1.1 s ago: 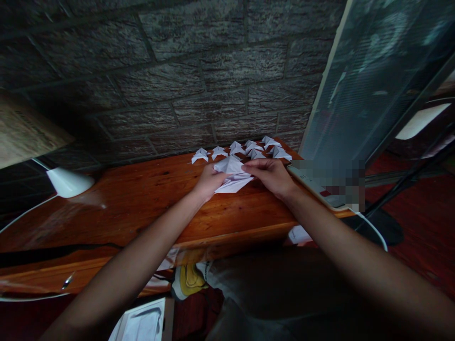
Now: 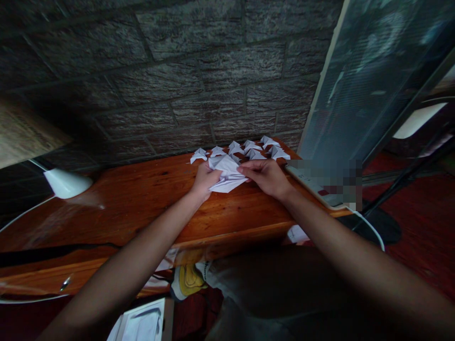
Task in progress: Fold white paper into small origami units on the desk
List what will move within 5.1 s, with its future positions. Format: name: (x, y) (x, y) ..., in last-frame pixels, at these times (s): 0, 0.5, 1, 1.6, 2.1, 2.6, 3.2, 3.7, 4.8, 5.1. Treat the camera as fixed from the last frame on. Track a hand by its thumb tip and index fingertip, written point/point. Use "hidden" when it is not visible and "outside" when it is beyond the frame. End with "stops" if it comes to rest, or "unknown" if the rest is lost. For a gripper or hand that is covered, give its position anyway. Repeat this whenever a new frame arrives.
white origami paper: (227, 174) (235, 182) (237, 180) (239, 181) (242, 181) (244, 189) (246, 183) (250, 180) (239, 183) (237, 183)
left hand: (230, 167)/(229, 163) (233, 162)/(234, 165) (236, 167)/(234, 163) (237, 165)/(236, 165) (240, 170)/(238, 169) (242, 172)/(240, 175) (239, 168)/(240, 173) (237, 169)/(240, 161) (237, 163)/(231, 167) (235, 162)/(233, 164)
right hand: (237, 169)/(236, 171) (243, 169)/(238, 171) (239, 167)/(239, 161) (243, 164)/(241, 167) (246, 156)/(247, 170) (239, 168)/(242, 173) (242, 163)/(244, 168) (246, 158)/(247, 164) (241, 172)/(241, 167) (242, 171)/(241, 165)

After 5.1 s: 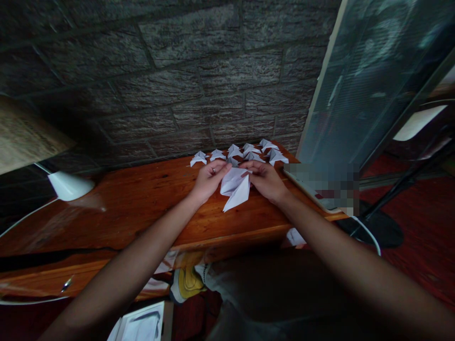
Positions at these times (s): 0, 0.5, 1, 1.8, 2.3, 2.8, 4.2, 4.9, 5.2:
white origami paper: (235, 187) (244, 182) (237, 188) (238, 186) (241, 184) (240, 177) (236, 175) (229, 176) (231, 175)
left hand: (234, 165)/(231, 168) (234, 171)/(238, 165) (236, 172)/(236, 174) (236, 174)/(238, 172) (236, 176)/(236, 174) (236, 174)/(229, 183) (239, 178)/(238, 172) (230, 163)/(228, 169) (228, 163)/(230, 166)
right hand: (240, 174)/(239, 169) (242, 166)/(241, 163) (234, 174)/(236, 171) (237, 171)/(239, 170) (239, 167)/(241, 166) (241, 165)/(242, 165) (243, 160)/(241, 169) (231, 173)/(239, 180) (236, 168)/(244, 180)

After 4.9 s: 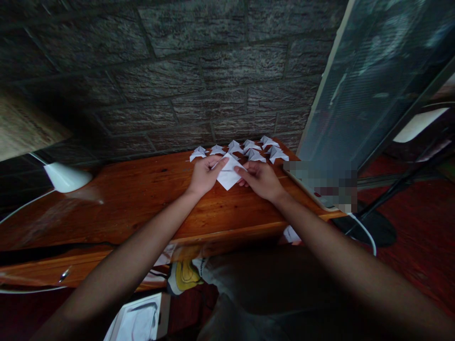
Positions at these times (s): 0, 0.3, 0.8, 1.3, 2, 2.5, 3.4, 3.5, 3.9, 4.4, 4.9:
white origami paper: (229, 171) (231, 170) (228, 179) (233, 174) (237, 165) (231, 163) (239, 165) (236, 163) (235, 166) (232, 170) (235, 166)
left hand: (231, 158)/(228, 164) (229, 158)/(230, 162) (228, 156)/(223, 167) (229, 159)/(226, 172) (234, 163)/(231, 166) (224, 153)/(225, 148) (236, 166)/(239, 163) (234, 163)/(235, 164) (233, 165)/(233, 162) (228, 154)/(230, 162) (229, 163)/(228, 161)
right hand: (232, 168)/(239, 175) (236, 163)/(244, 176) (233, 171)/(242, 183) (241, 159)/(247, 175) (247, 152)/(250, 174) (241, 154)/(250, 174) (249, 150)/(255, 167) (249, 147)/(252, 165) (241, 161)/(243, 159) (237, 163)/(239, 158) (241, 161)/(244, 158)

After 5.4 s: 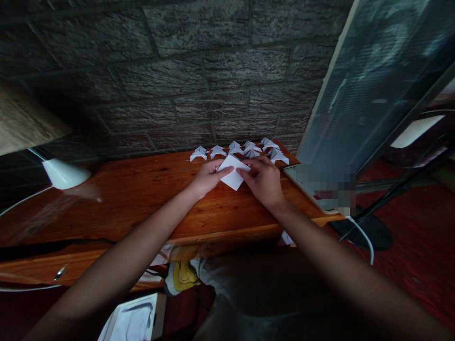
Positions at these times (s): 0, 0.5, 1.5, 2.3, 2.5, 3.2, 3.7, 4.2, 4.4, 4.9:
left hand: (235, 168)/(235, 168) (236, 166)/(233, 163) (235, 161)/(235, 163) (227, 155)/(229, 162) (232, 159)/(230, 163) (234, 163)/(235, 164) (231, 161)/(232, 165) (231, 157)/(229, 170) (236, 167)/(233, 168) (233, 170)/(227, 162)
right hand: (241, 168)/(241, 162) (241, 164)/(244, 160) (239, 166)/(234, 161) (233, 178)/(227, 172) (231, 175)/(227, 170) (231, 178)/(232, 173) (230, 177)/(233, 172) (227, 179)/(229, 173) (229, 178)/(230, 169) (235, 170)/(238, 165)

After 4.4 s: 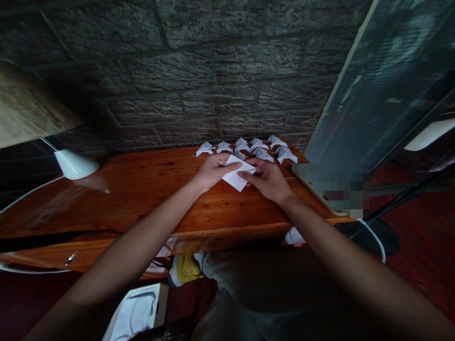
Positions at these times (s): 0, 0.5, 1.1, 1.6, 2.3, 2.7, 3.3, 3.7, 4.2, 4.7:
white origami paper: (237, 172) (238, 170) (237, 165) (238, 161) (242, 162) (244, 164) (249, 162) (250, 162) (245, 161) (241, 168)
left hand: (244, 164)/(241, 165) (240, 166)/(235, 159) (239, 164)/(239, 157) (238, 161)/(238, 156) (241, 168)/(242, 159) (242, 172)/(245, 160) (244, 172)/(244, 164) (246, 173)/(247, 162) (241, 158)/(239, 152) (240, 158)/(236, 154)
right hand: (237, 174)/(238, 166) (244, 167)/(245, 162) (234, 182)/(239, 162) (238, 177)/(238, 171) (238, 174)/(239, 173) (241, 167)/(248, 163) (246, 162)/(251, 162) (249, 158)/(256, 153) (249, 158)/(252, 156) (239, 172)/(239, 169)

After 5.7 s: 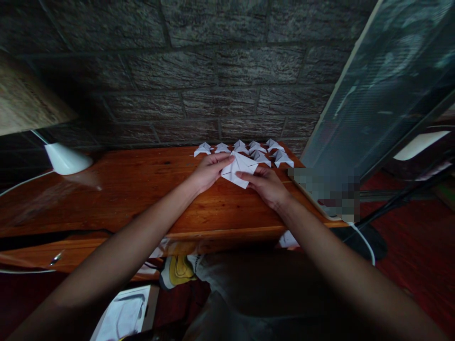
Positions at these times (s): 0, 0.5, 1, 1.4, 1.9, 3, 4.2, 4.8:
white origami paper: (239, 170) (239, 171) (240, 179) (238, 181) (239, 181) (238, 181) (240, 182) (244, 178)
left hand: (238, 157)/(239, 158) (238, 159)/(238, 159) (243, 167)/(243, 167) (242, 164)/(241, 169) (244, 164)/(240, 169) (243, 160)/(239, 169) (244, 165)/(243, 167) (246, 167)/(246, 166)
right hand: (237, 174)/(236, 169) (239, 170)/(239, 170) (244, 167)/(243, 166) (241, 170)/(242, 169) (241, 169)/(240, 167) (234, 179)/(237, 167) (233, 178)/(243, 164) (248, 161)/(247, 166)

